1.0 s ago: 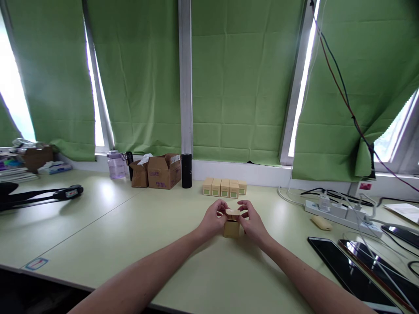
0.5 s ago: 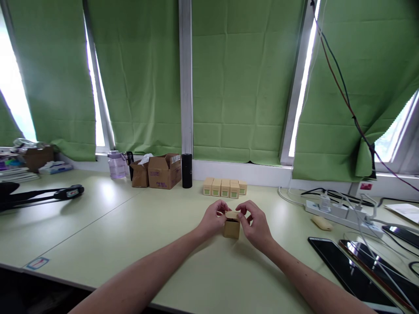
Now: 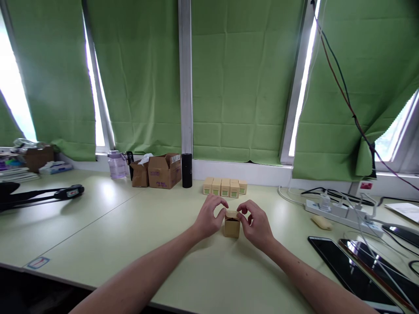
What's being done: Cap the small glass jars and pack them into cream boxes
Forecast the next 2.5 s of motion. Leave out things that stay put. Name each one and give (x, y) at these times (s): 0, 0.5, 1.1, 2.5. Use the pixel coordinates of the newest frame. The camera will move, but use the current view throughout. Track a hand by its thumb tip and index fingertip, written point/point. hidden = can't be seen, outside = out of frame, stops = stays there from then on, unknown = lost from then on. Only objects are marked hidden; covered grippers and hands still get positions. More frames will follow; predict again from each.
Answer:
left hand: (224, 209)/(227, 210) (226, 216)/(228, 218) (228, 219)/(226, 225) (219, 210)/(222, 212)
right hand: (241, 214)/(238, 213) (241, 218)/(239, 220) (241, 222)/(240, 226) (240, 218)/(240, 202)

